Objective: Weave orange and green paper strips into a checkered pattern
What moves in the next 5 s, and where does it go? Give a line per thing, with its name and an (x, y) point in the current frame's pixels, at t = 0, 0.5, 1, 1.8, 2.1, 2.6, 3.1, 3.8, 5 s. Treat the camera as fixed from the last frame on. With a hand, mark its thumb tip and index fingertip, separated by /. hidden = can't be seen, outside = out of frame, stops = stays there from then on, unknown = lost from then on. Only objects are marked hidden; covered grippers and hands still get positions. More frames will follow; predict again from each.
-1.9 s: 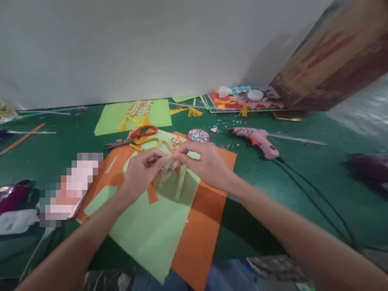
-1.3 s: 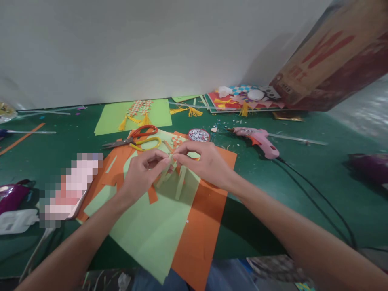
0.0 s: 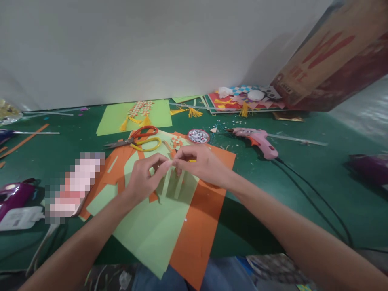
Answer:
orange and green paper strip weave: (170, 165) (156, 156) (152, 155) (162, 164) (161, 164) (153, 156) (141, 143) (145, 145) (158, 158)
folded green paper strip: (167, 180) (171, 170) (164, 171) stops
folded green paper strip: (179, 184) (179, 184) (179, 184) (179, 184) (179, 184) (179, 184) (179, 184) (176, 187) (180, 143)
left hand: (171, 161)/(168, 171) (159, 146)/(158, 158) (152, 148)/(151, 159) (162, 159)/(160, 169) (162, 159)/(161, 168) (150, 151)/(150, 159) (138, 137)/(140, 147) (141, 140)/(142, 150) (155, 155)/(156, 162)
right hand: (171, 163)/(175, 170) (178, 153)/(184, 161) (185, 138)/(184, 139) (169, 163)/(164, 161) (168, 162)/(167, 160) (175, 153)/(175, 153) (182, 156)/(176, 161) (179, 192)/(180, 198) (181, 141)/(181, 123)

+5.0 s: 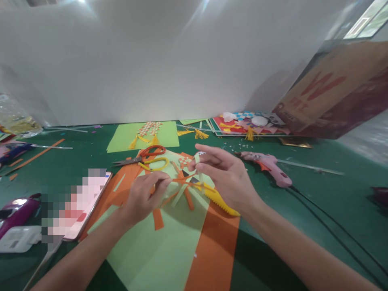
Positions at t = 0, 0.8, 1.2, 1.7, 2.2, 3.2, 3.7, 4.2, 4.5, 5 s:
orange and green paper strip weave: (172, 181) (176, 185) (175, 184) (175, 185) (175, 184) (176, 186) (175, 187) (174, 183) (174, 183) (179, 189)
folded green paper strip: (199, 171) (189, 176) (180, 179) (174, 190) (171, 193) (173, 193) (173, 193) (173, 195) stops
left hand: (169, 178)/(170, 185) (172, 184)/(175, 190) (170, 182)/(172, 188) (170, 183)/(174, 190) (170, 182)/(174, 189) (171, 184)/(174, 190) (172, 184)/(175, 192) (172, 181)/(172, 188) (173, 182)/(172, 187) (174, 186)/(175, 192)
right hand: (197, 165)/(195, 148) (186, 173)/(189, 175) (177, 183)/(180, 182) (182, 179)/(178, 183) (178, 181)/(173, 183) (182, 184)/(176, 188) (183, 185)/(178, 190) (185, 185)/(170, 184) (185, 185)/(171, 184) (179, 189)/(178, 188)

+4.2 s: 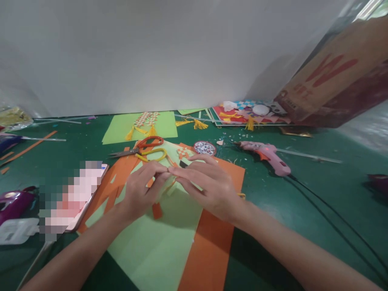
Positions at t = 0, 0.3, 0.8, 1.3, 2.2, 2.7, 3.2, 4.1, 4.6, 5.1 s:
orange and green paper strip weave: (170, 173) (171, 173) (175, 179) (176, 182) (178, 179) (172, 173) (173, 176) (178, 177) stops
folded green paper strip: (169, 184) (169, 186) (168, 187) hidden hidden (165, 189) (166, 196) (172, 192) stops
left hand: (168, 171)/(168, 178) (169, 172)/(169, 177) (170, 175)/(171, 182) (172, 180)/(175, 182) (174, 177)/(174, 182) (170, 168)/(164, 179) (174, 169)/(168, 179) (177, 175)/(174, 182) (177, 177)/(175, 182) (177, 172)/(170, 182)
right hand: (181, 175)/(166, 174) (181, 175)/(168, 174) (176, 178)/(175, 178) (177, 179)/(179, 187) (175, 179)/(180, 188) (178, 176)/(175, 170) (181, 174)/(176, 175) (180, 175)/(182, 181) (181, 178)/(182, 182) (180, 179)/(180, 181)

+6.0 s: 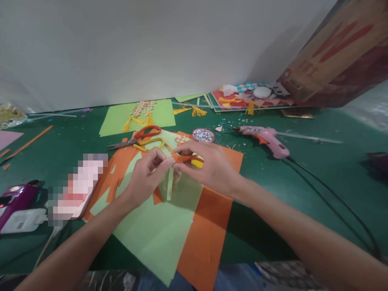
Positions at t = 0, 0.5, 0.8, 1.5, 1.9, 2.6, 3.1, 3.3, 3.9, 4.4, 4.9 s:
orange and green paper strip weave: (174, 163) (172, 163) (172, 163) (169, 160) (148, 145) (152, 145) (160, 156) (161, 157) (165, 161) stops
folded green paper strip: (174, 178) (174, 178) (174, 178) (174, 178) (174, 178) (178, 169) (192, 142) (191, 143) (190, 140) (189, 141) (185, 146)
folded green paper strip: (170, 182) (169, 182) (171, 182) (167, 176) (151, 165) (153, 166) (156, 176) (156, 176) (159, 179) stops
left hand: (172, 158)/(165, 168) (173, 158)/(166, 167) (173, 156)/(166, 166) (168, 153)/(164, 163) (143, 138)/(140, 150) (146, 139)/(144, 150) (156, 148)/(150, 159) (157, 150)/(151, 160) (163, 154)/(155, 162) (163, 154)/(156, 163) (167, 154)/(158, 163)
right hand: (175, 164)/(174, 156) (179, 159)/(174, 157) (182, 158)/(173, 157) (182, 156)/(174, 155) (187, 154)/(182, 158) (180, 170)/(175, 175) (201, 134)/(191, 138) (199, 136)/(188, 139) (195, 142)/(183, 149) (195, 143)/(183, 150) (191, 150)/(180, 158)

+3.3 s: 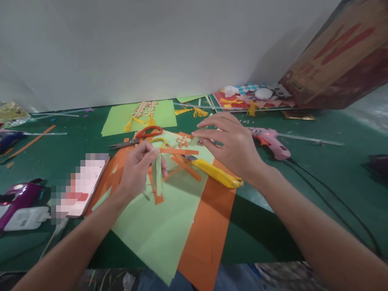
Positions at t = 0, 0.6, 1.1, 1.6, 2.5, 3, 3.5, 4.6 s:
orange and green paper strip weave: (164, 156) (168, 160) (169, 161) (170, 162) (174, 169) (172, 159) stops
folded green paper strip: (194, 141) (193, 139) (192, 140) (188, 146) (194, 165) (196, 163) (190, 164) (197, 161)
folded green paper strip: (159, 175) (162, 177) (161, 179) (163, 179) (166, 184) (164, 175) stops
left hand: (160, 149)/(154, 158) (166, 153)/(158, 161) (166, 153)/(159, 161) (169, 153)/(161, 162) (177, 163)/(174, 172) (170, 152)/(164, 160) (168, 152)/(166, 161) (168, 150)/(165, 158)
right hand: (202, 136)/(191, 139) (197, 142)/(185, 149) (198, 142)/(186, 150) (194, 149)/(182, 157) (193, 136)/(187, 134) (193, 140)/(189, 150) (194, 169)/(203, 171) (196, 142)/(189, 143)

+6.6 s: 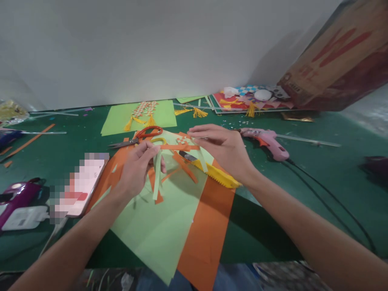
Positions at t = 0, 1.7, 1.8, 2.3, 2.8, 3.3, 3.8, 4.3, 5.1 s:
orange and green paper strip weave: (164, 153) (165, 159) (165, 159) (166, 159) (166, 156) (167, 158) (169, 160) (165, 150) (169, 156)
folded green paper strip: (201, 158) (175, 174) (174, 173) (172, 175) (169, 169) (170, 174) (168, 176) (167, 166) (172, 171)
folded green paper strip: (157, 175) (166, 176) (166, 176) (165, 176) hidden hidden hidden hidden hidden
left hand: (160, 147)/(155, 155) (168, 152)/(164, 160) (168, 152)/(163, 160) (170, 151)/(164, 162) (168, 150)/(162, 160) (170, 152)/(166, 162) (172, 154)/(167, 165) (160, 145)/(156, 155) (166, 151)/(162, 161)
right hand: (195, 139)/(187, 138) (183, 153)/(168, 151) (183, 151)/(171, 145) (177, 156)/(170, 151) (180, 155)/(171, 147) (181, 155)/(169, 154) (180, 156)/(170, 158) (187, 143)/(197, 142) (167, 165)/(177, 177)

